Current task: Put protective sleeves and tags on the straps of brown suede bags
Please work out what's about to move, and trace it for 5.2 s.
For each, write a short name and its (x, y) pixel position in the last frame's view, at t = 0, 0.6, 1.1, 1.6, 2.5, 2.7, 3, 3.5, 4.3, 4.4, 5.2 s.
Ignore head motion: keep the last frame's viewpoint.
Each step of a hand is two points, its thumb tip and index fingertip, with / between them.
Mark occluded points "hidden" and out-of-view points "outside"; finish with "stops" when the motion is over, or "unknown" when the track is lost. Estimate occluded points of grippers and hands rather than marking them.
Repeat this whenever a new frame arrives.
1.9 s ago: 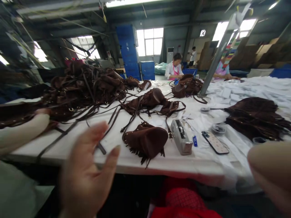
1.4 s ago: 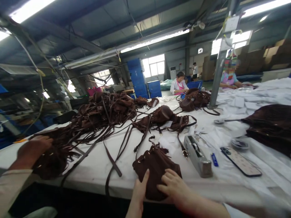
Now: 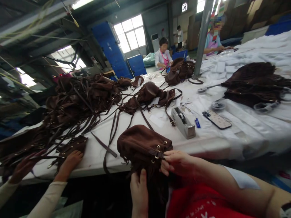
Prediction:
brown fringed suede bag: (143, 148) (150, 151) (151, 147) (151, 146) (141, 141) (140, 135) (144, 129) (148, 128) (148, 130) stops
translucent white strap sleeve: hidden hidden hidden hidden hidden hidden hidden hidden (163, 189) (161, 191) (147, 201)
left hand: (143, 169)/(144, 166) (165, 169)/(165, 187) (180, 162)/(180, 162) (167, 159)/(171, 156) (159, 148)/(158, 143) (151, 143)/(155, 142) (145, 144)/(146, 139) (171, 160)/(165, 147) (164, 188)/(164, 198) (162, 192)/(163, 201) (145, 196)/(148, 195)
right hand: (165, 159)/(169, 167) (176, 177)/(178, 178) (189, 200)/(182, 188) (201, 199)/(192, 190) (197, 179)/(191, 172) (195, 156)/(193, 154) (204, 133)/(203, 128) (198, 122)/(197, 125) (152, 161)/(154, 160) (150, 160)/(151, 157) (161, 194)/(162, 190)

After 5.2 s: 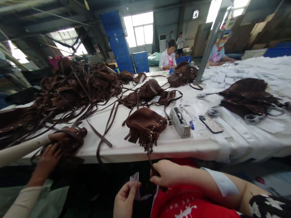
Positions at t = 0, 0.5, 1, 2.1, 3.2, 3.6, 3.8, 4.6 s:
brown fringed suede bag: (145, 125) (150, 123) (155, 122) (152, 122) (152, 123) (152, 123) (152, 123) (150, 125)
translucent white strap sleeve: (138, 188) (151, 168) (162, 151) (155, 141) (157, 145) (161, 163) (159, 162) (152, 166)
blue lighter: (192, 125) (192, 125) (192, 125) (189, 122) (162, 141) (161, 142) (160, 142) hidden
left hand: (138, 183)/(139, 184) (161, 148)/(159, 152) (161, 142)/(160, 143) (157, 141)/(156, 142) (158, 145)/(156, 148) (159, 144)/(156, 147) (160, 146)/(157, 147) (154, 158)/(156, 155)
right hand: (153, 182)/(153, 180) (160, 180)/(162, 178) unknown

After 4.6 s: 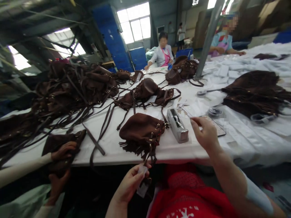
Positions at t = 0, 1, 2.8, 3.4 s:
brown fringed suede bag: (142, 132) (132, 143) (137, 138) (150, 130)
translucent white strap sleeve: (143, 181) outside hidden (171, 162)
left hand: (144, 172)/(148, 167) outside unknown
right hand: (188, 123)/(186, 123) (132, 197)/(131, 215) (157, 170)/(163, 171) (166, 153)/(177, 161)

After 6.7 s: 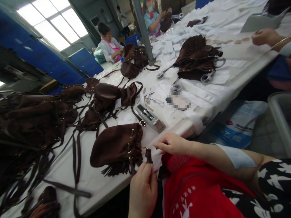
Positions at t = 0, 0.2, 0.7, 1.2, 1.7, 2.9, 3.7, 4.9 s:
brown fringed suede bag: (117, 147) (117, 147) (117, 146) (117, 146) (117, 146) (103, 170) (103, 172) (106, 165)
translucent white strap sleeve: (157, 160) (158, 162) (160, 165) (159, 165) (159, 166) outside outside outside
blue lighter: hidden (163, 147) (157, 149) (160, 152) (158, 154) (167, 116) stops
left hand: (152, 170)/(156, 175) (153, 170)/(157, 173) (154, 170)/(158, 174) (153, 170)/(157, 174) (154, 170)/(158, 174) outside outside outside/(153, 217)

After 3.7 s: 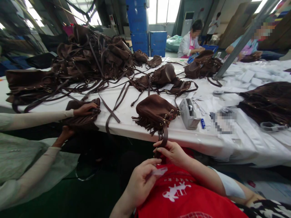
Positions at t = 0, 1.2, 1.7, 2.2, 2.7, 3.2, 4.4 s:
translucent white strap sleeve: (158, 173) (158, 160) (159, 158) (161, 156) (160, 155) (159, 154) (165, 138)
left hand: (155, 173)/(158, 177) (160, 160)/(160, 162) (162, 157)/(163, 157) (163, 153)/(163, 154) (163, 152)/(162, 153) (163, 150)/(162, 150) (163, 123)/(168, 126)
right hand: (158, 149)/(154, 146) (164, 143)/(160, 142) (168, 137)/(160, 140) (166, 140)/(161, 143) (166, 141)/(162, 144) (165, 135)/(165, 136) (169, 156)/(167, 149)

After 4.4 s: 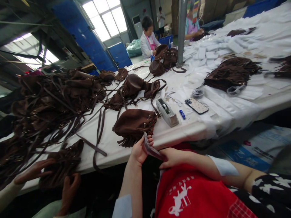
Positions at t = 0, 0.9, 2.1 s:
left hand: (145, 136)/(150, 136) (148, 146)/(149, 148) (151, 145)/(155, 151)
right hand: (162, 167)/(160, 159) (169, 157)/(170, 172) unknown

